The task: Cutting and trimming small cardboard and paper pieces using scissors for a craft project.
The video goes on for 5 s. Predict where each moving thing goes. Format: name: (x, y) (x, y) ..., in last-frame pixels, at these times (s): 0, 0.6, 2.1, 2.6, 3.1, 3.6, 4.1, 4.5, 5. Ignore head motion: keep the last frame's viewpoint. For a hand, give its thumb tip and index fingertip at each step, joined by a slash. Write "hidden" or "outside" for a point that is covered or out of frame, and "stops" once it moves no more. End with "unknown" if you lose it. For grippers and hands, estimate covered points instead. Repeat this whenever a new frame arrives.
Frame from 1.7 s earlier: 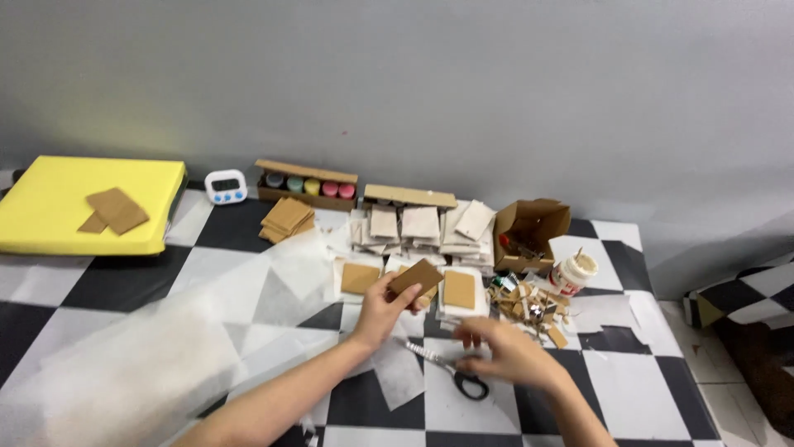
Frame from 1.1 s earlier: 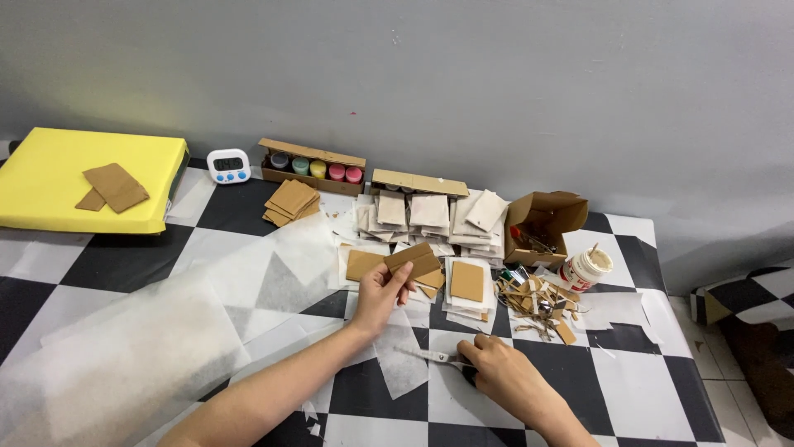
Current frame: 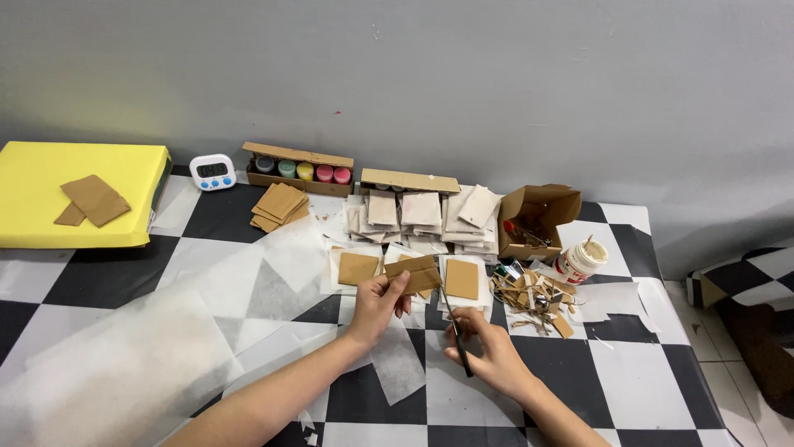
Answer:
black-handled scissors: (455, 332) (453, 326) (456, 335) (475, 330) (493, 295) (487, 289) (526, 298) (461, 320) (466, 313)
creased brown cardboard piece: (413, 274) (412, 275) (427, 292) (433, 293) (422, 287) (423, 289) (422, 284) (414, 289) (414, 281)
left hand: (406, 276)/(401, 301) (407, 277)/(401, 302) (423, 293)/(412, 315) (429, 293)/(425, 316) (417, 280)/(420, 296) (419, 280)/(421, 294) (423, 289)/(416, 277) (420, 286)/(415, 282) (415, 282)/(413, 278)
right hand: (445, 350)/(449, 321) (446, 344)/(449, 324) (442, 345)/(451, 328) (461, 328)/(472, 313) (481, 294)/(502, 272) (477, 286)/(493, 267) (497, 294)/(521, 268) (448, 343)/(456, 308) (454, 335)/(465, 308)

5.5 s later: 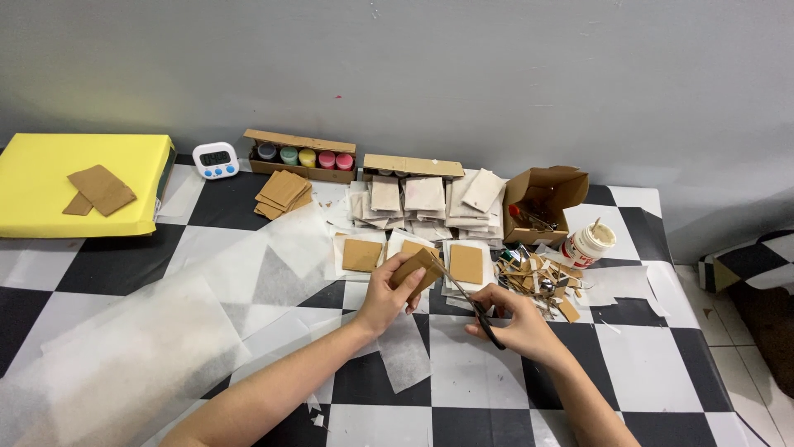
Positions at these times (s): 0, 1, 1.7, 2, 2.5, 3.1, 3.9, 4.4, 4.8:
black-handled scissors: (473, 305) (472, 313) (470, 317) (467, 318) (466, 315) (465, 309) (465, 310) (457, 324) (457, 324)
creased brown cardboard piece: (417, 272) (420, 280) (424, 286) (426, 292) (428, 295) (434, 300) (406, 262) stops
left hand: (421, 270)/(426, 265) (429, 278)/(431, 277) (433, 287)/(436, 287) (437, 291)/(440, 291) (438, 293)/(444, 292) (441, 300)/(445, 299) (412, 264)/(414, 257) (412, 261)/(414, 254) (410, 260)/(414, 247)
right hand: (467, 331)/(472, 307) (465, 335)/(472, 314) (460, 338)/(470, 319) (456, 339)/(468, 319) (455, 339)/(467, 320) (457, 330)/(470, 316) (483, 328)/(477, 308) (472, 326)/(464, 302) (443, 251)/(446, 234)

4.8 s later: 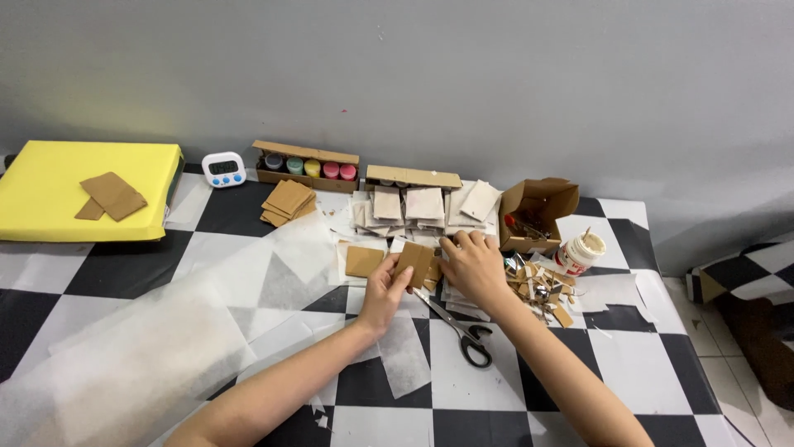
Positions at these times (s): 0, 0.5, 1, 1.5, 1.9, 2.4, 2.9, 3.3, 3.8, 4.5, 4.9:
black-handled scissors: (457, 328) (457, 328) (457, 328) (455, 328) (471, 326) (495, 280) (468, 278) (463, 280) (462, 285) (490, 271) (491, 325)
creased brown cardboard piece: (413, 264) (417, 264) (412, 266) (414, 272) (416, 271) (420, 275) (422, 278) (421, 278) (424, 282) (422, 270) (412, 265)
left hand: (412, 266)/(416, 254) (413, 270)/(414, 256) (422, 276)/(405, 251) (423, 278)/(404, 249) (422, 275)/(419, 273) (419, 269)/(418, 282) (417, 268)/(419, 286) (417, 267)/(418, 285) (423, 273)/(421, 291) (412, 262)/(420, 277) (394, 255)/(411, 267)
right hand: (443, 259)/(446, 243) (440, 252)/(447, 243) (515, 283)/(519, 281) (477, 354)/(478, 332) (498, 345)/(483, 325) (510, 305)/(499, 280) (476, 309)/(470, 278) (468, 307)/(465, 285) (464, 309)/(465, 289) (476, 283)/(475, 258) (490, 346)/(491, 327)

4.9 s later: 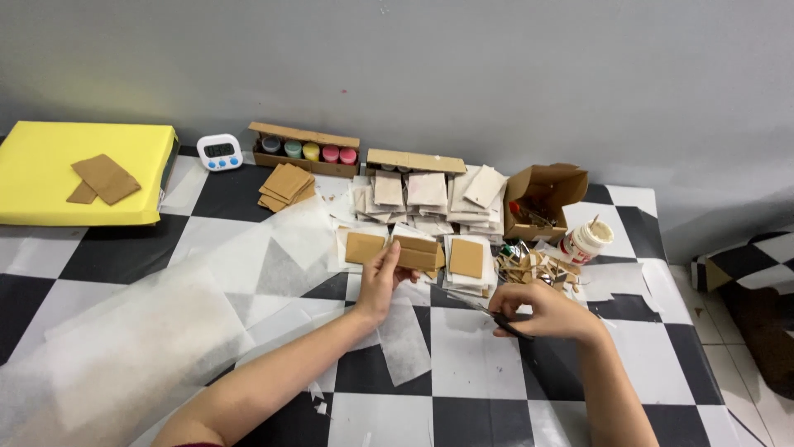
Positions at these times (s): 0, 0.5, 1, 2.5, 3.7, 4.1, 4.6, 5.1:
black-handled scissors: (494, 315) (480, 321) (488, 332) (488, 332) (488, 332) (488, 332) (488, 332) (480, 330)
creased brown cardboard piece: (414, 253) (418, 259) (447, 292) (470, 288) (456, 287) (456, 296) (458, 343) (465, 360)
translucent white paper sheet: (403, 344) (403, 344) (403, 344) (419, 282) (433, 295) (424, 301) (420, 280) (417, 271)
left hand: (396, 243)/(413, 255) (399, 245)/(415, 255) (436, 277)/(445, 285) (429, 268)/(426, 263) (436, 284)/(434, 279) (426, 273)/(431, 273) (410, 256)/(412, 249) (408, 260)/(418, 247)
right hand: (492, 337)/(494, 317) (508, 339)/(494, 320) (494, 315)/(488, 294) (484, 276)/(484, 280) (470, 283)/(481, 257) (472, 292)/(468, 276) (475, 335)/(466, 332) (511, 346)/(492, 318)

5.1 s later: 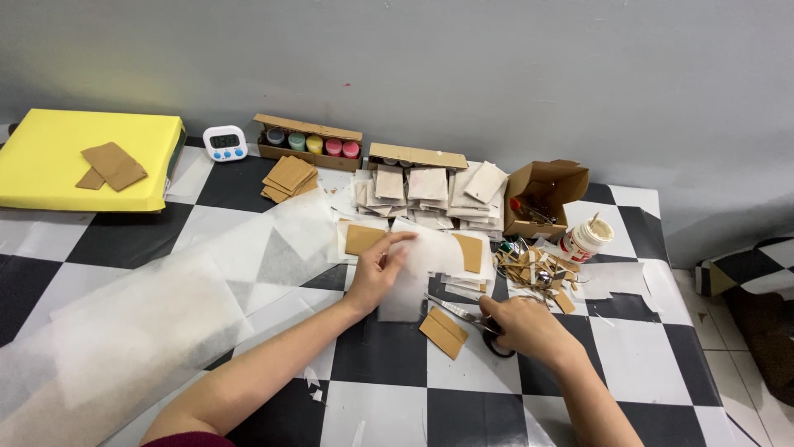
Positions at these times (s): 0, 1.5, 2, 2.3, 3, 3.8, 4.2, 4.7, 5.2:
black-handled scissors: (478, 323) (532, 318) (519, 315) (517, 316) (520, 322) (511, 316) (510, 318) (509, 316) (501, 317)
translucent white paper sheet: (416, 261) (446, 281) (455, 289) (457, 290) (456, 284) (463, 292) stops
left hand: (407, 250)/(417, 238) (430, 301)/(451, 241) (436, 310)/(458, 249) (439, 313)/(462, 253) (436, 307)/(461, 248) (445, 323)/(471, 262) stops
right hand: (508, 339)/(490, 311) (547, 353)/(519, 314) (535, 346)/(513, 312) (532, 347)/(510, 314) (537, 357)/(515, 319) (525, 348)/(506, 313) (527, 350)/(508, 314) (524, 346)/(509, 314) (516, 349)/(500, 316)

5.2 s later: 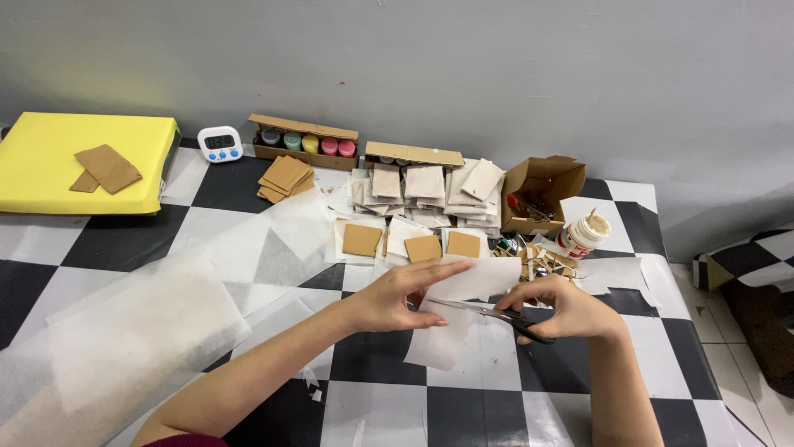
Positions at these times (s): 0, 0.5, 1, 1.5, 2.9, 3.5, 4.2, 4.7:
black-handled scissors: (499, 314) (497, 321) (470, 305) (466, 302) (483, 318) stops
creased brown cardboard piece: (451, 337) (451, 337) (451, 337) (451, 337) (447, 281) (445, 280) (439, 271) (438, 273)
translucent white paper sheet: (463, 289) (471, 271) (407, 237) (412, 225) (434, 280) (441, 273) (442, 276) (440, 279)
left hand: (446, 324)/(471, 261) (430, 316)/(463, 257) (396, 238)/(406, 229) (400, 234)/(402, 210) (423, 274)/(435, 263) (426, 274)/(427, 268) (421, 268)/(427, 269) (408, 261)/(420, 273)
right hand: (514, 345)/(498, 313) (508, 345)/(495, 320) (487, 321)/(475, 305) (483, 323)/(475, 293) (454, 286)/(457, 281) (456, 288)/(465, 255) (459, 275)/(462, 270) (458, 275)/(463, 271)

